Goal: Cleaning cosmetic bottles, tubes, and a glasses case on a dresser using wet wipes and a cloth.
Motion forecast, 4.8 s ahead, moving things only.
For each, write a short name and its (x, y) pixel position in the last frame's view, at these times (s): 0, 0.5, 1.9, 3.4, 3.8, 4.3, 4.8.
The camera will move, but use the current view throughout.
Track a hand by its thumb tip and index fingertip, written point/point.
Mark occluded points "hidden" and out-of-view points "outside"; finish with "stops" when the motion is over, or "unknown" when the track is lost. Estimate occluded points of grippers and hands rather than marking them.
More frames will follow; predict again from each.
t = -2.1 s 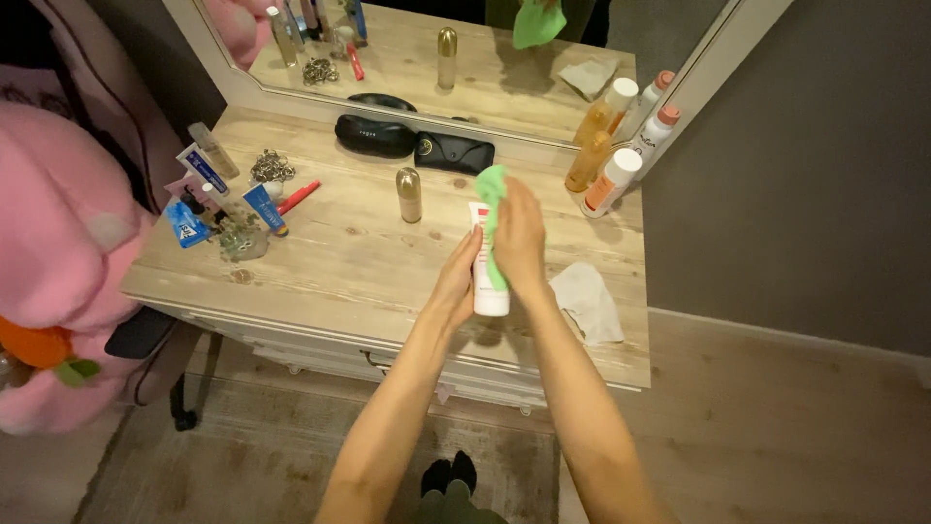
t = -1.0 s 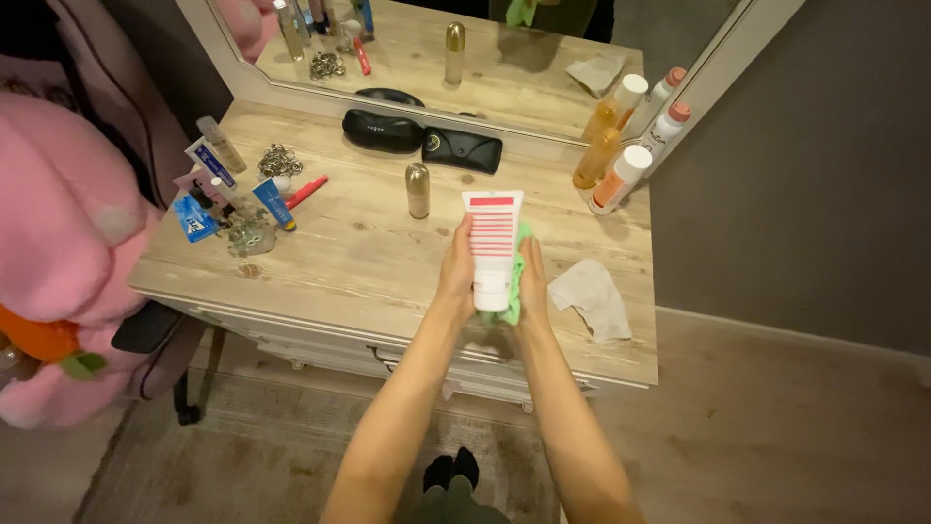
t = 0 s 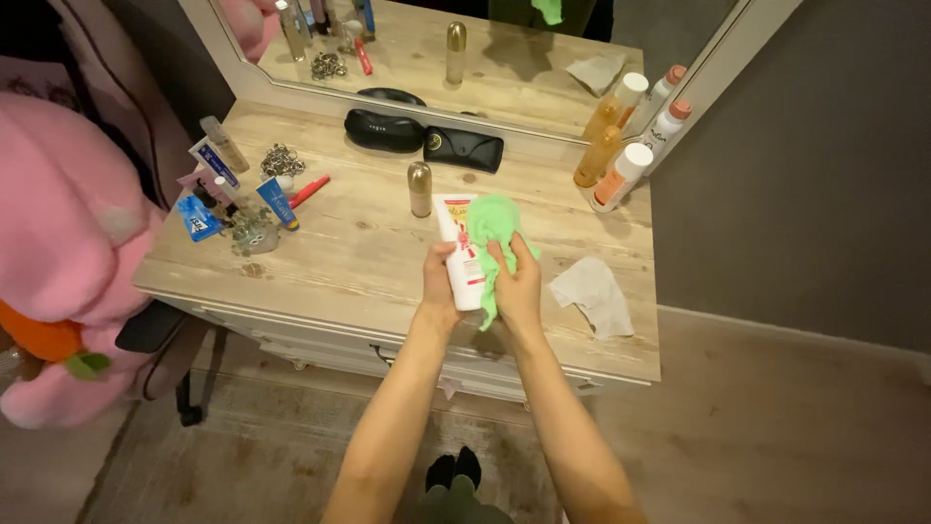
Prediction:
white tube with red print: (461, 253) (491, 257) (398, 236) (462, 235) stops
green cloth: (493, 237) (517, 212) (472, 257) (527, 253) stops
white wet wipe: (594, 294) (594, 294) (594, 294) (594, 294) (594, 294) (594, 294) (674, 267)
white and orange bottle: (621, 176) (621, 176) (621, 176) (621, 176) (632, 170) (651, 180) (672, 270)
left hand: (455, 241)/(479, 232) (478, 230)/(502, 232) (387, 221)/(392, 220) (570, 251)/(556, 218) (617, 204)/(580, 169) (621, 204)/(599, 180) (623, 260)/(632, 265)
right hand: (491, 243)/(490, 233) (513, 225)/(523, 200) (495, 257)/(522, 237) (570, 277)/(592, 252) (563, 296)/(578, 271) (583, 295)/(592, 273) (684, 253)/(660, 228)

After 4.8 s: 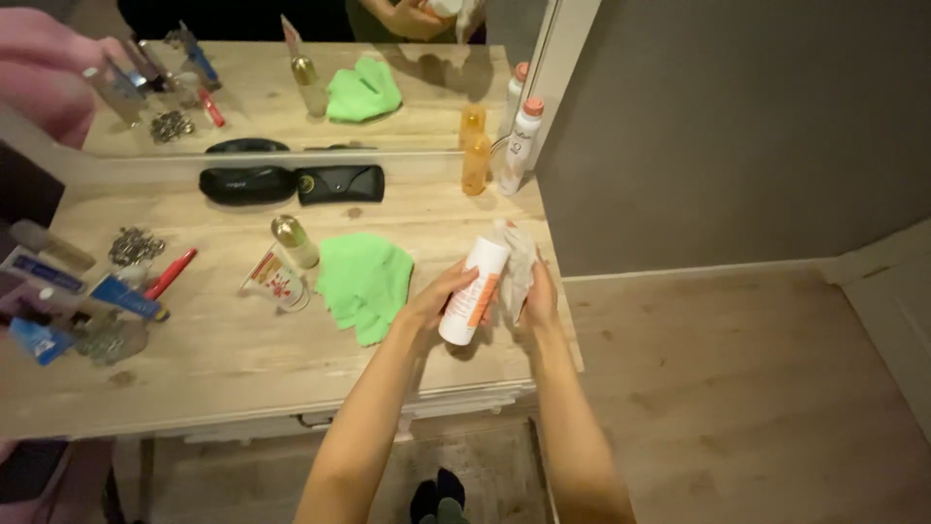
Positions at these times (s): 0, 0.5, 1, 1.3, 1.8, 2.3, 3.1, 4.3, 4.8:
white wet wipe: (516, 269) (494, 276) (485, 281) (513, 262) (526, 256) (540, 248) (540, 239) (471, 282) (500, 335)
white and orange bottle: (474, 291) (466, 327) (481, 316) (482, 308) (483, 270) (501, 258) (498, 252) (429, 259) (333, 258)
left hand: (474, 268)/(490, 270) (488, 295)/(491, 285) (494, 329)/(475, 287) (475, 314)/(484, 300) (490, 311)/(467, 253) (493, 293)/(486, 283) (493, 291)/(481, 271) (437, 216)/(419, 226) (360, 208)/(333, 208)
right hand: (534, 249)/(510, 227) (483, 270)/(476, 252) (484, 256)/(489, 261) (520, 234)/(514, 249) (513, 249)/(498, 237) (504, 239)/(500, 234) (521, 230)/(504, 220) (477, 282)/(486, 257) (409, 276)/(434, 268)

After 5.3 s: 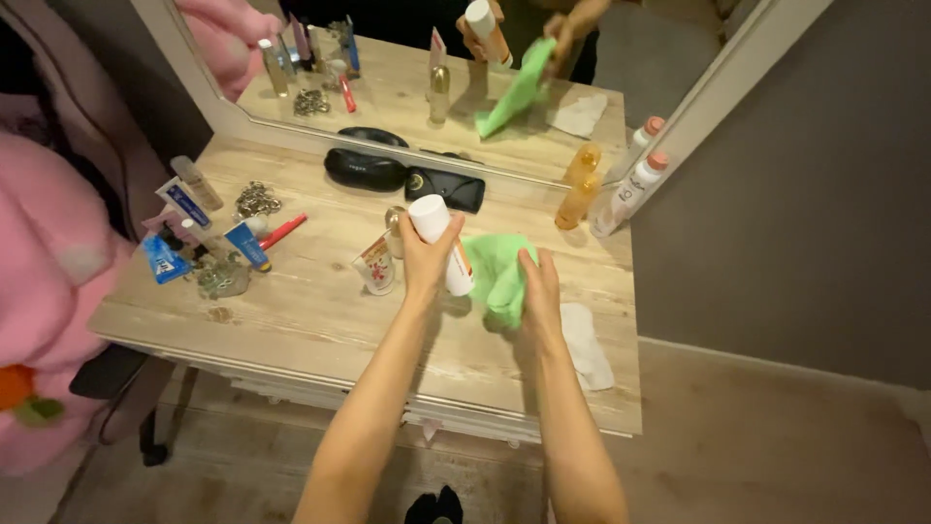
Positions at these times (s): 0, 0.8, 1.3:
green cloth: (499, 274) (514, 298) (514, 371)
white and orange bottle: (442, 246) (484, 251) (513, 279)
left hand: (460, 217)/(430, 213) (505, 241)/(497, 214) (527, 268)/(538, 244)
right hand: (522, 258)/(517, 262) (470, 292)/(509, 232) (519, 314)/(494, 273)

